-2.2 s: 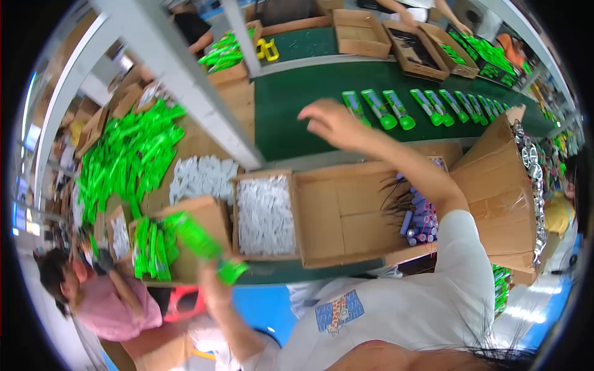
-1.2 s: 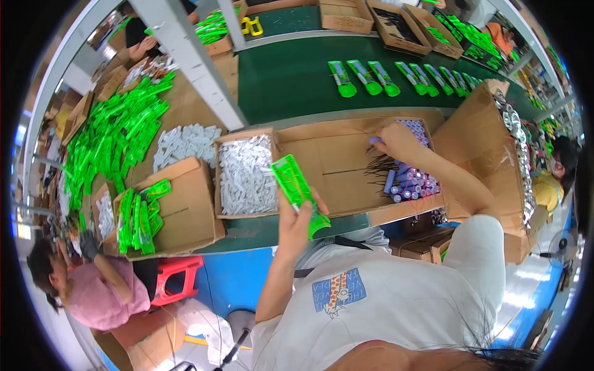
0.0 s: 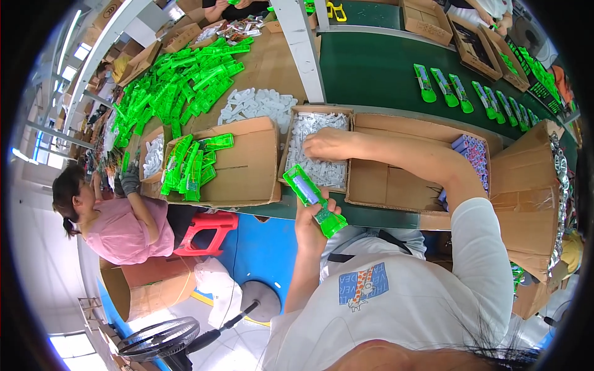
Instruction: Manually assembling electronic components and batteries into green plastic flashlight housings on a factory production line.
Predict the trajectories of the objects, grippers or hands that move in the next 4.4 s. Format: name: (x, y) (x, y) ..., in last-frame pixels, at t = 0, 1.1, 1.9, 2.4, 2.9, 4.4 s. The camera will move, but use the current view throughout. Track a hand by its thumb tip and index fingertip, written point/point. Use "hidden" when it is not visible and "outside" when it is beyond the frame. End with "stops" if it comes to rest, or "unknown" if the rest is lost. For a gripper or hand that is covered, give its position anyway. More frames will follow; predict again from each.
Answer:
green flashlight housing: (314, 199) (412, 72) (423, 77) stops
green flashlight housing: hidden hidden (331, 160) (330, 167) (357, 166) (303, 188)
purple battery with wires: (306, 189) (413, 64) (422, 72) stops
left hand: (319, 207)/(313, 186) (220, 150)/(208, 142) (324, 151)/(333, 142) (341, 179)/(339, 156) (362, 176)/(357, 161) (300, 187)/(303, 185)
right hand: (314, 157)/(314, 155) (415, 50)/(412, 50) (349, 180)/(358, 190) (361, 170)/(359, 168) (399, 185)/(398, 177) (320, 149)/(320, 146)

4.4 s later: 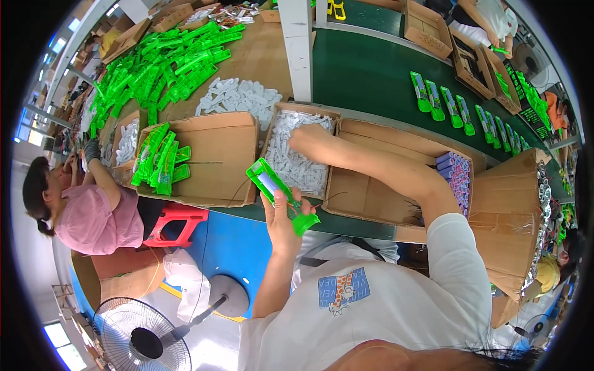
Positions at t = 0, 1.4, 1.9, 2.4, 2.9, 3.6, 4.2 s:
green flashlight housing: (281, 195) (305, 195) (307, 193) (331, 187) (418, 95) (426, 94) (426, 94)
purple battery with wires: (270, 184) (299, 179) (304, 180) (331, 176) (417, 89) (425, 90) (425, 90)
small white plastic clip: hidden (289, 157) (300, 156) (325, 151) hidden hidden hidden
left hand: (277, 191)/(280, 187) (309, 187)/(306, 183) (314, 193)/(311, 181) (336, 192)/(335, 173) (139, 138)/(134, 137) (237, 178)/(225, 152) (322, 189)/(324, 158)
right hand: (300, 149)/(300, 147) (296, 153)/(301, 146) (310, 149)/(325, 148) (330, 148)/(334, 147) (412, 69)/(411, 66) (402, 141)/(396, 130) (354, 200)/(340, 202)

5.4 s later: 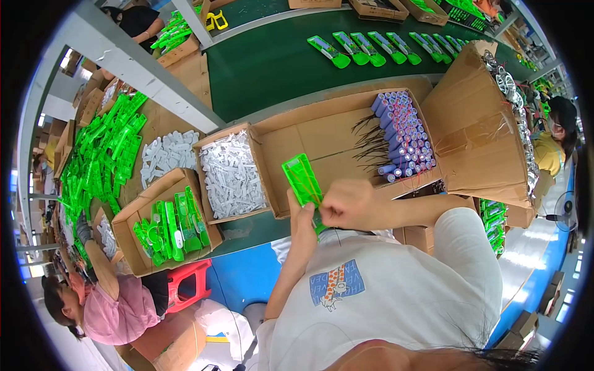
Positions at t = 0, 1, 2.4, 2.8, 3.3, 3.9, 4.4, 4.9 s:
green flashlight housing: (305, 190) (303, 195) (240, 225) (252, 217) (267, 204) (317, 45) (314, 57) (314, 57)
green flashlight housing: hidden hidden hidden hidden (198, 214) (198, 214) (269, 177) (266, 192)
purple battery with wires: hidden (296, 179) (228, 221) (243, 210) (266, 198) (316, 36) (310, 53) (310, 53)
small white plastic clip: hidden hidden (259, 192) (228, 194) (251, 179) hidden hidden hidden
left hand: (309, 201)/(305, 182) (316, 202)/(303, 176) (247, 222)/(230, 207) (258, 214)/(250, 203) (276, 205)/(268, 189) (159, 219)/(144, 217) (255, 217)/(247, 201) (273, 205)/(262, 182)
right hand: (323, 206)/(331, 205) (331, 206)/(309, 195) (259, 203)/(274, 181) (233, 193)/(256, 193) (251, 182)/(249, 181) (309, 24)/(309, 24) (225, 146)/(221, 148) (301, 200)/(289, 205)

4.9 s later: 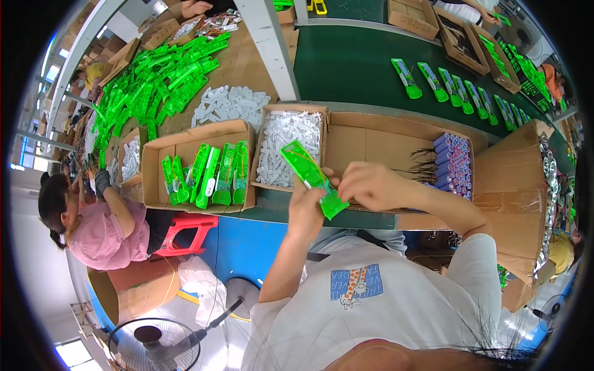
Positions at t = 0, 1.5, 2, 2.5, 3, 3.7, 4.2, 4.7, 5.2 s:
green flashlight housing: (314, 179) (355, 189) (330, 184) (283, 202) (292, 205) (296, 200) (305, 200) (401, 82) (400, 79)
green flashlight housing: hidden hidden hidden hidden hidden (236, 175) (236, 175) (227, 163) (298, 176)
purple battery with wires: hidden (369, 161) (331, 179) (275, 194) (283, 196) (292, 192) (305, 193) (402, 76) (399, 74)
small white plastic clip: hidden hidden hidden hidden (283, 154) (292, 175) (297, 171) hidden hidden
left hand: (323, 192)/(320, 167) (365, 202)/(361, 177) (340, 199)/(328, 175) (301, 210)/(286, 190) (296, 210)/(294, 193) (305, 199)/(300, 191) (318, 205)/(313, 189) (235, 184)/(229, 173) (317, 191)/(299, 168)
right hand: (351, 197)/(340, 197) (377, 166)/(379, 161) (332, 188)/(343, 181) (293, 188)/(278, 172) (287, 157)/(287, 153) (297, 175)/(301, 168) (304, 169)/(301, 156) (392, 58)/(388, 52) (320, 181)/(318, 183)

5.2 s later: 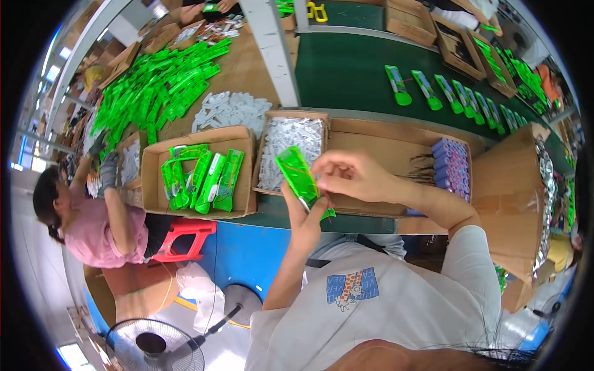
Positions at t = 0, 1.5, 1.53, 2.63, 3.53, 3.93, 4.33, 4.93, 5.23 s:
green flashlight housing: (303, 182) (274, 204) (274, 206) (306, 201) (395, 86) stops
green flashlight housing: hidden hidden hidden (225, 180) (204, 164) (297, 182) (306, 183) (345, 199) (347, 199)
purple battery with wires: hidden (268, 195) (268, 197) (310, 192) (394, 81) stops
purple battery with wires: hidden hidden hidden hidden hidden hidden hidden (389, 177) (347, 186)
left hand: (321, 197)/(303, 174) (285, 208)/(273, 193) (286, 210)/(273, 195) (315, 205)/(311, 190) (217, 174)/(212, 167) (297, 186)/(297, 166) (312, 192)/(303, 167) (351, 206)/(353, 188) (352, 207)/(354, 186)
right hand: (324, 187)/(323, 189) (303, 172)/(298, 169) (302, 172)/(299, 169) (301, 172)/(304, 165) (333, 148)/(329, 144) (326, 195)/(317, 194) (320, 192)/(323, 189) (402, 184)/(396, 173) (362, 202)/(350, 184)

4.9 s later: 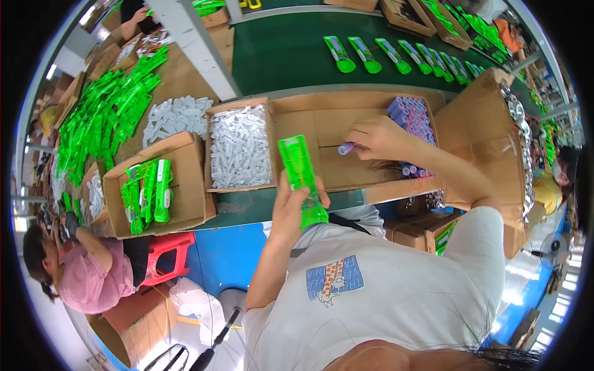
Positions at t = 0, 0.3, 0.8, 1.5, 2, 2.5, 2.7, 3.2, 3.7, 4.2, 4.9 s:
green flashlight housing: (302, 181) (304, 180) (235, 203) (251, 201) (260, 196) (308, 55) (339, 55) (331, 52) stops
green flashlight housing: (162, 190) (162, 190) (162, 190) (162, 190) (162, 190) (162, 190) (164, 180) (235, 172) (261, 170) (299, 179) (286, 169)
purple battery with wires: (347, 148) (302, 167) (224, 194) (244, 192) (255, 185) (309, 41) (337, 49) (327, 46) stops
purple battery with wires: hidden hidden hidden hidden hidden hidden hidden hidden hidden (377, 144) (292, 167)
small white plastic clip: hidden hidden hidden (247, 151) (244, 167) hidden hidden hidden hidden hidden hidden
left hand: (309, 187)/(307, 168) (311, 187)/(309, 166) (242, 204)/(235, 192) (258, 210)/(251, 190) (260, 191)/(260, 186) (186, 190)/(177, 182) (173, 196)/(157, 190) (248, 182)/(233, 159) (273, 178)/(264, 161) (309, 190)/(304, 165) (300, 187)/(286, 166)
right hand: (360, 153)/(351, 142) (320, 180)/(301, 164) (256, 154)/(255, 153) (251, 151)/(248, 148) (253, 166)/(248, 158) (311, 27)/(303, 24) (324, 30)/(321, 28) (249, 170)/(248, 171) (382, 148)/(382, 138) (393, 144)/(390, 139) (295, 179)/(308, 173)

